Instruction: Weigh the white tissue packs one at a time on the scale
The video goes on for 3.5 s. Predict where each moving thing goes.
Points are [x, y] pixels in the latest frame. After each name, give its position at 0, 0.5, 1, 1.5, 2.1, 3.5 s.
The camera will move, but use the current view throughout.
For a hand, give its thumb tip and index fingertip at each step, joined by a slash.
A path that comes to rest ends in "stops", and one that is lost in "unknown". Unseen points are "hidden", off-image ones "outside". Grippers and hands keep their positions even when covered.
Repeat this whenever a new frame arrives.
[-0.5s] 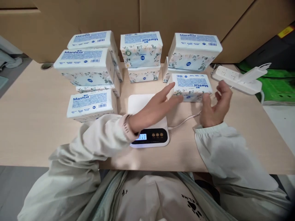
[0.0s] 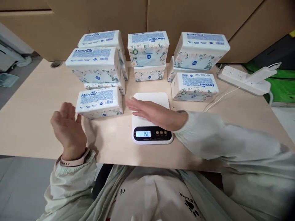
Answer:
white Manhua tissue pack: [100, 103] [136, 95] [153, 97] stops

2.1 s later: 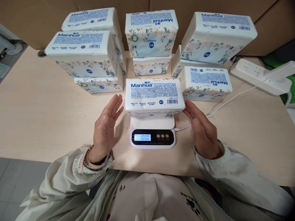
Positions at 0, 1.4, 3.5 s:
white Manhua tissue pack: [82, 53] [82, 53] [126, 71]
left hand: [103, 112]/[118, 96] [101, 114]/[116, 96] [52, 119]/[80, 73]
right hand: [189, 122]/[189, 101] [188, 123]/[189, 101] [172, 97]/[151, 69]

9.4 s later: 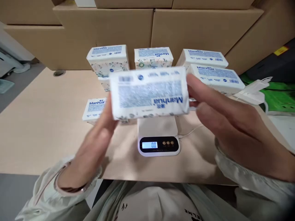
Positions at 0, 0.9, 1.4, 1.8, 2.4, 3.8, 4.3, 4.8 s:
white Manhua tissue pack: hidden [164, 111] [164, 111] [164, 111] [164, 111] [93, 80] stops
white Manhua tissue pack: [153, 57] [153, 57] [153, 57] [153, 57] [153, 57] [153, 57] [152, 62] [160, 91]

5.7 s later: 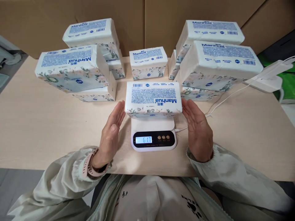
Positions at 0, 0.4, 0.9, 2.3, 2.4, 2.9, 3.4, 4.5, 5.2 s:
white Manhua tissue pack: [153, 99] [153, 99] [153, 99] [153, 99] [154, 100] [128, 105] [83, 114] [84, 111] [84, 111]
white Manhua tissue pack: [148, 63] [148, 63] [148, 63] [148, 63] [148, 63] [148, 63] [148, 63] [149, 59] [151, 104]
left hand: [114, 123]/[121, 103] [116, 124]/[123, 103] [116, 125]/[124, 103] [117, 125]/[125, 103] [117, 124]/[123, 102] [96, 131]/[108, 114] [83, 125]/[65, 116] [127, 68]/[136, 61] [119, 128]/[120, 104]
right hand: [197, 121]/[189, 101] [198, 121]/[188, 102] [198, 121]/[187, 102] [197, 118]/[184, 101] [196, 118]/[184, 100] [151, 135]/[152, 100] [98, 135]/[97, 118] [177, 60]/[173, 45] [186, 130]/[189, 107]

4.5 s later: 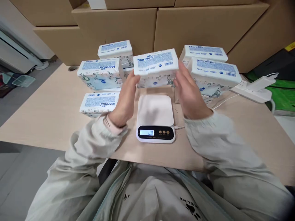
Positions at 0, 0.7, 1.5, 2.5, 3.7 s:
white Manhua tissue pack: [156, 68] [155, 102] stops
left hand: [141, 72]/[147, 68] [130, 114]/[132, 98] [124, 110]/[135, 97] [122, 110]/[134, 98] [128, 108]/[141, 95]
right hand: [175, 69]/[174, 60] [182, 122]/[185, 104] [200, 120]/[192, 106] [201, 120]/[193, 107] [184, 119]/[180, 103]

